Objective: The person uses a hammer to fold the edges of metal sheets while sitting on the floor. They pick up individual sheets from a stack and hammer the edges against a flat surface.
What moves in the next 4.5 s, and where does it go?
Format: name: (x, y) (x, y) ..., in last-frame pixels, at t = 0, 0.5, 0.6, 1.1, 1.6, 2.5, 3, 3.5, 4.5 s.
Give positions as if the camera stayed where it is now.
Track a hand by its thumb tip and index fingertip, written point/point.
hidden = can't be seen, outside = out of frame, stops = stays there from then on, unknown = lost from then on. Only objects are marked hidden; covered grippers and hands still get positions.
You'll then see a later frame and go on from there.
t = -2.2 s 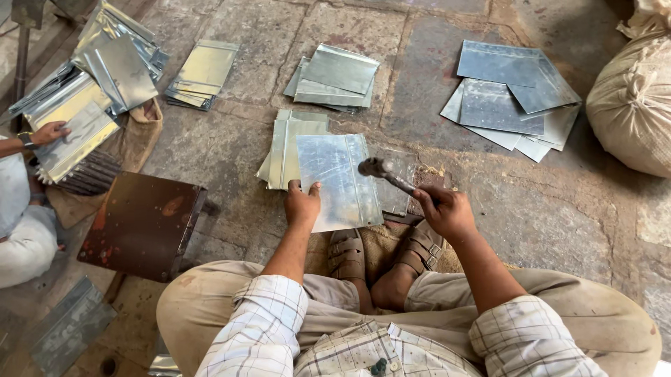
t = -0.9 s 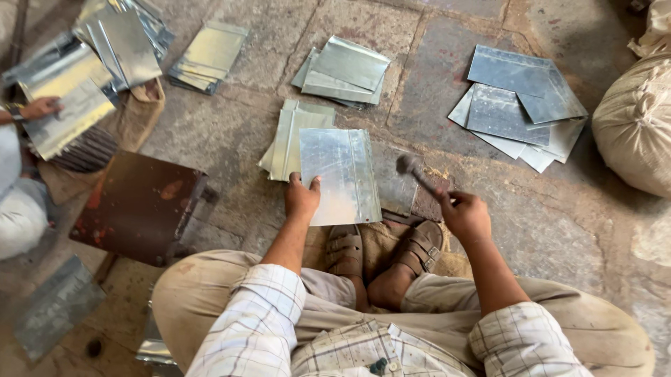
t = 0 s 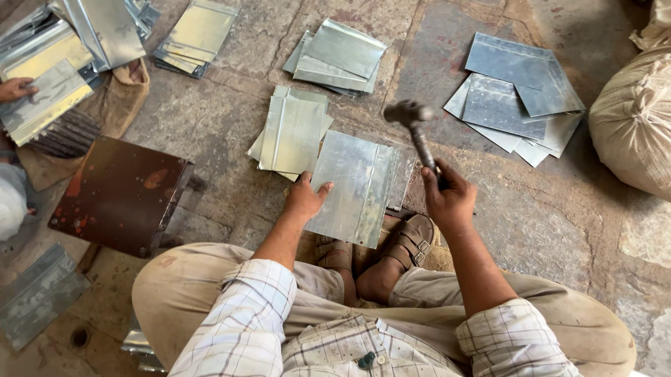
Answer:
ball-peen hammer: (417, 136) (419, 130) (456, 114) (425, 128) (421, 146) (534, 151) (495, 152) (520, 218) (533, 160)
galvanized metal sheet: (351, 188) (351, 190) (352, 188) (349, 191) (350, 190) (358, 180) (347, 170) (344, 164) (351, 162)
left hand: (332, 185)/(311, 177) (332, 186)/(313, 176) (333, 185)/(314, 176) (332, 187)/(311, 179) (331, 179)/(325, 177) (318, 170)/(312, 189) (326, 167)/(307, 175) (336, 163)/(306, 170) (342, 161)/(314, 168)
right hand: (424, 176)/(433, 165) (430, 167)/(438, 157) (449, 160)/(451, 155) (424, 170)/(435, 158) (427, 174)/(435, 166) (513, 168)/(499, 176) (490, 182)/(500, 167) (430, 218)/(427, 212) (498, 194)/(510, 187)

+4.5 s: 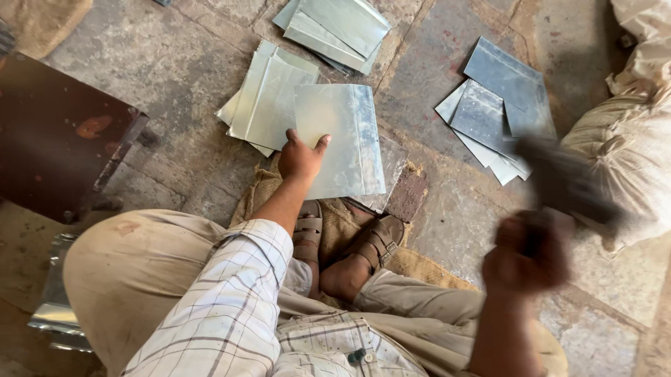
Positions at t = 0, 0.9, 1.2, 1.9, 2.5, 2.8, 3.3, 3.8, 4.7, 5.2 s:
ball-peen hammer: (556, 199) (404, 205) (536, 174) (577, 202) (606, 213) (406, 174) (385, 188) (494, 214) (414, 153) (390, 170)
galvanized metal sheet: (339, 140) (341, 141) (344, 146) (345, 154) (346, 156) (347, 159) (345, 157) (346, 159) (342, 162) (346, 166)
left hand: (330, 137)/(296, 136) (332, 138)/(298, 136) (335, 144)/(303, 140) (334, 149)/(302, 143) (334, 150)/(303, 145) (333, 150)/(300, 141) (333, 151)/(303, 144) (333, 152)/(303, 146) (329, 155)/(298, 141) (335, 158)/(303, 144)
right hand: (510, 222)/(525, 219) (425, 218)/(428, 211) (495, 204)/(505, 192) (505, 208)/(511, 199) (516, 215)/(530, 204) (407, 198)/(412, 192) (405, 207)/(405, 194) (452, 218)/(456, 212) (416, 191)/(421, 191) (405, 200)/(411, 173)

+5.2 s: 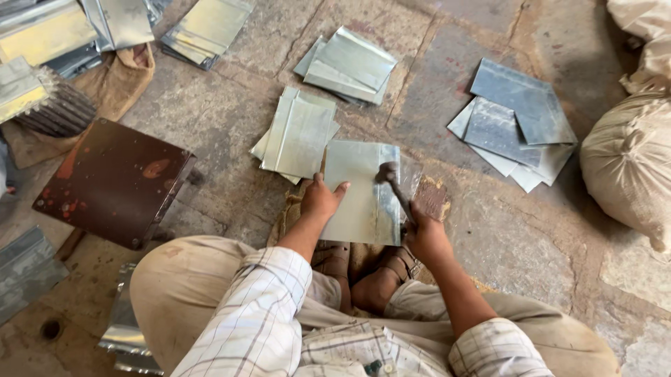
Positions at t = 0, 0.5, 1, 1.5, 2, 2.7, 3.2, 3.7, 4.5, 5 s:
ball-peen hammer: (397, 191) (547, 214) (592, 167) (476, 133) (407, 167) (421, 151) (408, 172) (406, 180) (423, 185) (395, 201)
galvanized metal sheet: (361, 193) (357, 197) (352, 197) (350, 199) (350, 198) (345, 196) (342, 189) (345, 188) (340, 174) (342, 125)
left hand: (349, 186)/(320, 177) (345, 189)/(318, 174) (341, 190)/(314, 172) (339, 192)/(311, 173) (337, 191)/(309, 174) (331, 187)/(303, 169) (327, 181)/(309, 172) (330, 179)/(311, 173) (322, 166)/(304, 166) (324, 132)/(321, 129)
right hand: (416, 218)/(418, 191) (457, 210)/(466, 197) (491, 194)/(515, 182) (460, 190)/(473, 176) (417, 206)/(431, 183) (427, 194)/(437, 175) (421, 203)/(427, 183) (420, 213)/(424, 196) (432, 223)/(435, 208) (403, 236)/(408, 221)

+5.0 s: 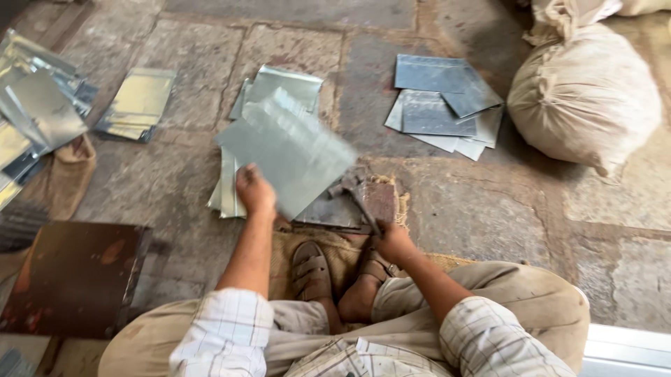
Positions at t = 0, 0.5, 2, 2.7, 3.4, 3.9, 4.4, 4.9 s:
ball-peen hammer: (359, 204) (356, 210) (365, 226) (361, 227) (478, 165) (426, 215) (526, 240) (458, 166)
galvanized metal sheet: (286, 151) (439, 108) stops
ridged galvanized metal sheet: (231, 194) (231, 194) (239, 163) (305, 180) (307, 195) (312, 194) (287, 188) (288, 189)
left hand: (265, 163)/(264, 161) (285, 186)/(282, 180) (223, 185)/(220, 189) (326, 201)/(330, 197) (317, 232)/(313, 227) (300, 199)/(277, 204) (289, 194)/(267, 202) (289, 193)/(268, 202)
right hand: (375, 235)/(377, 220) (374, 251)/(375, 214) (368, 244)/(382, 211) (362, 247)/(381, 221) (442, 196)/(440, 193) (409, 219)/(412, 230) (510, 234)/(485, 219) (455, 200)/(446, 196)

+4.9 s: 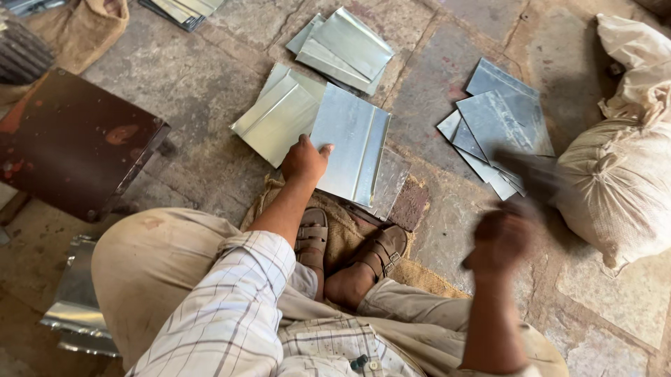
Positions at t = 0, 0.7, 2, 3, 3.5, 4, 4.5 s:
ball-peen hammer: (524, 194) (618, 228) (614, 218) (405, 196) (571, 279) (621, 228) (457, 155)
ridged galvanized metal sheet: (349, 143) (351, 144) (358, 150) (356, 160) (352, 165) (349, 166) (345, 164)
right hand: (505, 224)/(496, 217) (585, 255)/(572, 234) (555, 241)/(535, 229) (424, 201)/(417, 209) (512, 230)/(497, 212) (570, 240)/(537, 216) (458, 185)/(445, 199)

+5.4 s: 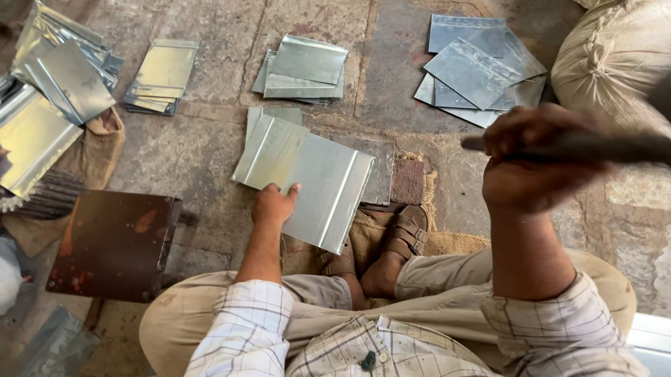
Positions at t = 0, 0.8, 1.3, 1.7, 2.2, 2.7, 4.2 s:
ball-peen hammer: (613, 149) (451, 150) (438, 118) (397, 135) (381, 163) (488, 124) (383, 178)
right hand: (546, 159)/(504, 159) (432, 164)/(425, 170) (435, 155)/(423, 158) (410, 161)/(407, 168) (400, 179)/(400, 182) (455, 164)/(444, 164) (398, 193)/(401, 196)

